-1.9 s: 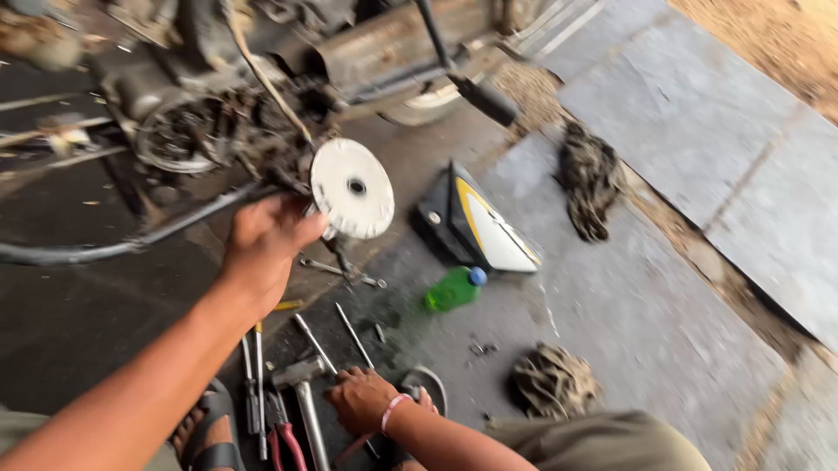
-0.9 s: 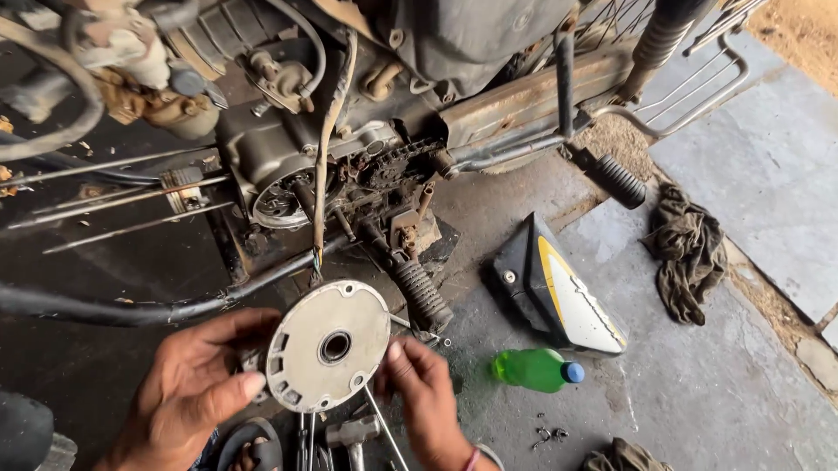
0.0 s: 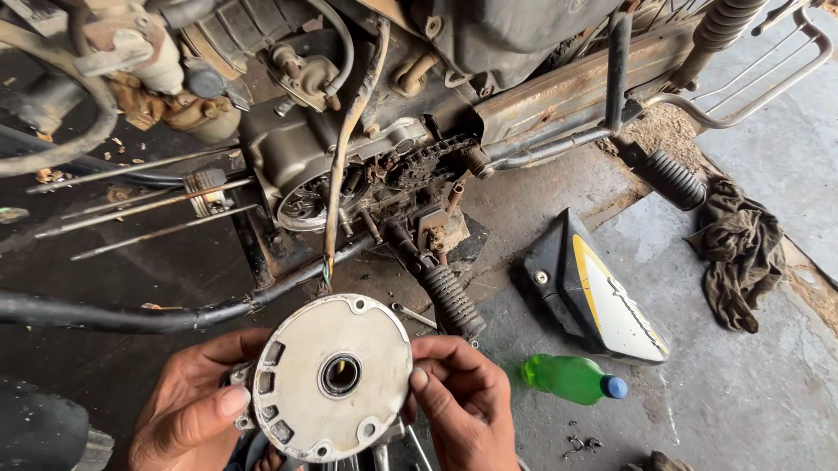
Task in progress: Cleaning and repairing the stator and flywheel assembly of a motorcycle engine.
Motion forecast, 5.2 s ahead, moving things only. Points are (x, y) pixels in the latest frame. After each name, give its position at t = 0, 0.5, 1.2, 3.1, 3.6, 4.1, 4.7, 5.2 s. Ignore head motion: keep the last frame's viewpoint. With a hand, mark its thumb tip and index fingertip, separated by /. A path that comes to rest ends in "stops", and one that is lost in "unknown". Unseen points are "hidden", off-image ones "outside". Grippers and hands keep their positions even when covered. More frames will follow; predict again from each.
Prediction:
round metal stator plate with coils: (333, 377) (331, 379) (329, 325) (391, 358) (394, 359) (393, 360) (375, 340) (369, 379)
green plastic bottle with blue cap: (571, 378) (571, 378) (571, 378) hidden hidden outside (744, 409) (650, 388)
left hand: (232, 390)/(283, 342) (217, 372)/(271, 339) (260, 348)/(272, 309) (316, 376)/(347, 337) (308, 372)/(348, 340) (316, 382)/(343, 341) (319, 365)/(318, 322) (273, 406)/(304, 344)
right hand: (415, 372)/(409, 353) (422, 388)/(424, 366) (480, 368)/(485, 368) unknown

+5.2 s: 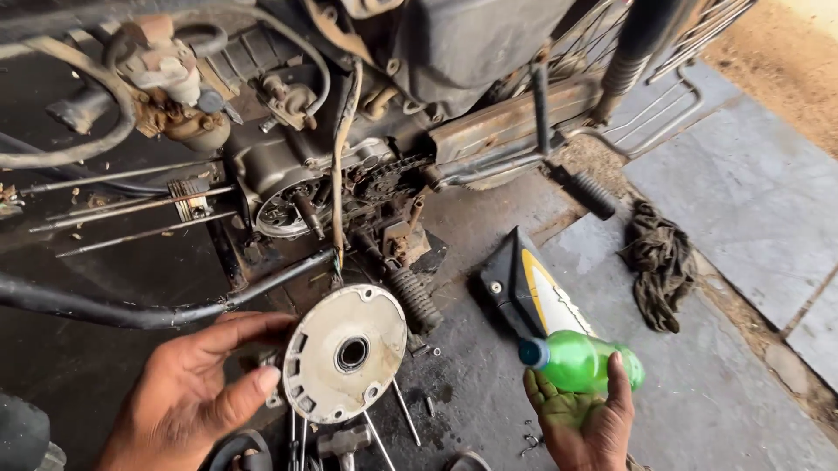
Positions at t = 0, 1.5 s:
round metal stator plate with coils: (346, 353) (314, 398)
green plastic bottle with blue cap: (584, 362) (497, 367)
left hand: (262, 373)/(285, 327) (209, 450)/(222, 379)
right hand: (617, 354)/(573, 342) (497, 371)/(517, 373)

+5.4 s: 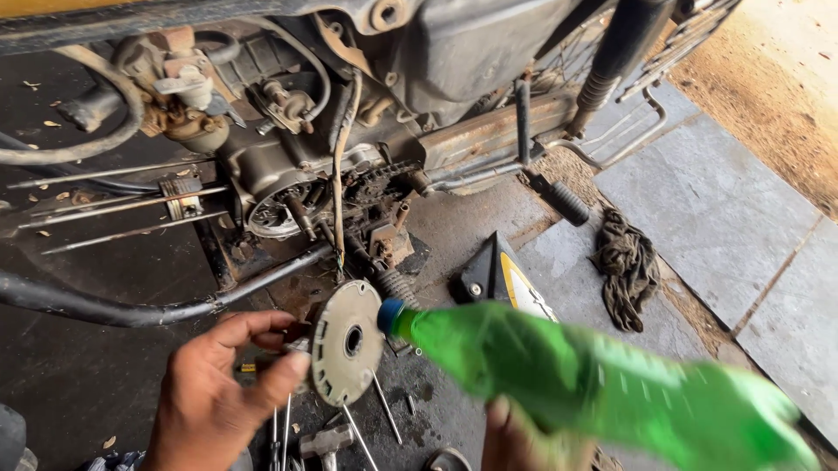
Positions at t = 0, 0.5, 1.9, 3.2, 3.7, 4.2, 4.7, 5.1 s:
round metal stator plate with coils: (347, 341) (341, 314) hidden (339, 268) (332, 280) (348, 319) (358, 316) (370, 316)
green plastic bottle with blue cap: (596, 379) (574, 345) (492, 360) stops
dark blue patterned cloth: (118, 463) hidden hidden (331, 341) (328, 361) (422, 434) (471, 387) (464, 391)
left hand: (299, 365)/(285, 329) (318, 326)/(291, 301) unknown
right hand: (511, 378)/(563, 329) (574, 339)/(559, 322) outside (338, 299)/(350, 261) (352, 324)/(349, 284) (410, 373)/(375, 370) (393, 362)/(402, 356) (341, 392)/(359, 377)

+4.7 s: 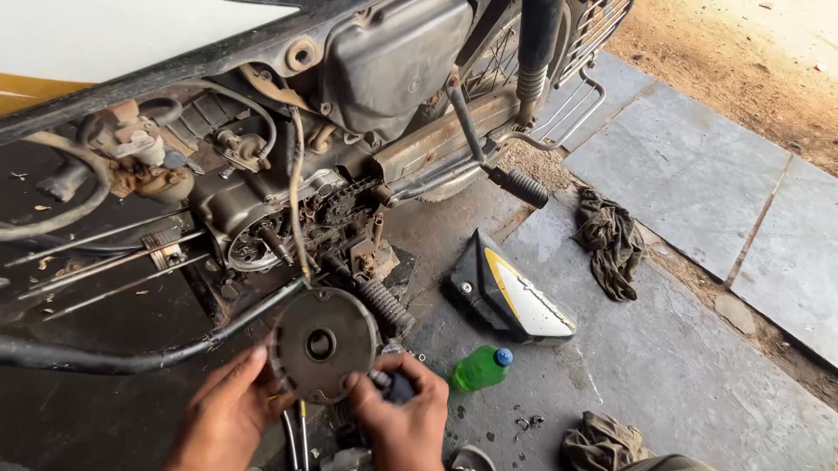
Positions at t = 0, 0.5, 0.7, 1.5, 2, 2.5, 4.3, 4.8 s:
round metal stator plate with coils: (322, 344) (333, 342) (297, 346) (311, 350) (312, 350) (300, 355) hidden (361, 294)
dark blue patterned cloth: (389, 389) (379, 388) (321, 443) (352, 468) (354, 450) (372, 454) hidden hidden
khaki rag: (602, 444) (602, 444) (602, 444) (602, 444) (602, 444) (602, 444) (618, 392) outside
left hand: (250, 350)/(283, 338) (285, 315)/(332, 335) (248, 299)/(317, 296) (265, 308)/(327, 302) (265, 314)/(319, 304) (256, 321)/(315, 301) unknown
right hand: (355, 381)/(366, 374) (305, 417)/(317, 400) outside outside/(392, 467) outside/(386, 467) outside/(396, 443) (653, 377)/(656, 385) outside/(696, 453)

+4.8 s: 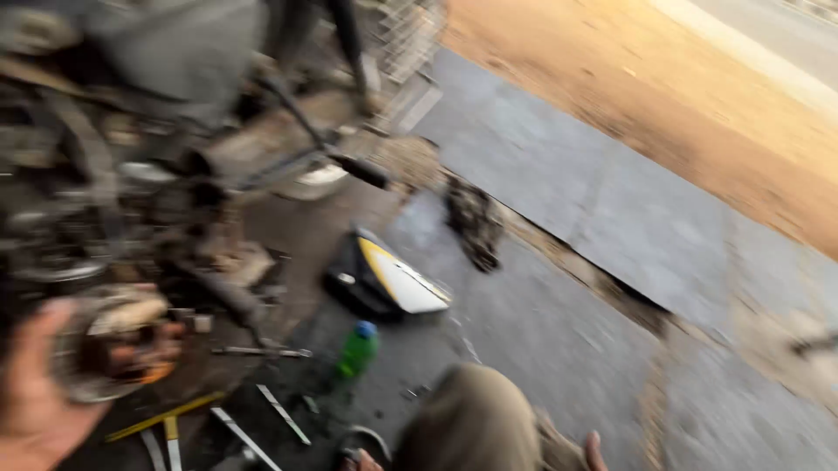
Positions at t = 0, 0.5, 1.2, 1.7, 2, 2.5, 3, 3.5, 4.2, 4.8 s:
round metal stator plate with coils: (118, 343) (39, 370) (16, 372) (20, 373) (21, 378) (50, 357) (69, 358) (72, 359) (89, 350) (89, 364)
khaki rag: (560, 447) (543, 301) outside (159, 371) (182, 348) outside (218, 326) outside outside outside
left hand: (41, 304)/(132, 305) outside/(56, 313) outside/(44, 313) outside/(52, 330) outside/(78, 342) outside/(57, 348) (54, 309)/(96, 328) (57, 315)/(111, 313) (31, 326)/(76, 325) (53, 337)/(99, 352)
right hand: (572, 440)/(557, 421) (508, 392)/(497, 391) (235, 447)/(199, 437) (111, 425)/(91, 387) (109, 392)/(96, 376) (43, 443)/(25, 412) (122, 398)/(91, 380) (95, 389)/(70, 363) (92, 415)/(82, 405) (84, 422)/(73, 409)

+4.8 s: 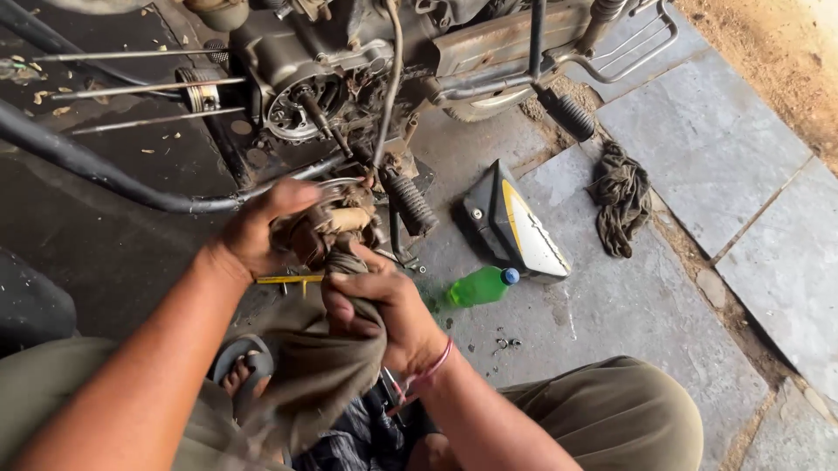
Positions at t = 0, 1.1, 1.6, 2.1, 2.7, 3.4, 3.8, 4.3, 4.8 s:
round metal stator plate with coils: (327, 225) (309, 246) (312, 245) (322, 240) (310, 243) (341, 250) (323, 244) (316, 250) (345, 253)
khaki rag: (321, 360) (377, 336) (393, 333) (394, 339) (395, 359) (464, 337) (386, 353) (400, 316) (408, 287)
left hand: (311, 191)/(332, 216) (279, 168)/(355, 202) (283, 175)/(338, 200) (289, 157)/(358, 199) (297, 184)/(335, 210) (310, 166)/(383, 207) (271, 167)/(347, 207) (272, 170)/(340, 218) (305, 185)/(349, 216)
right hand: (328, 277)/(321, 262) (384, 362)/(384, 325) (414, 338)/(401, 348) (390, 343)/(382, 336) (399, 345)/(401, 341) (457, 336)/(447, 322) (426, 344)/(422, 331) (418, 295)/(407, 272) (386, 298)/(397, 285)

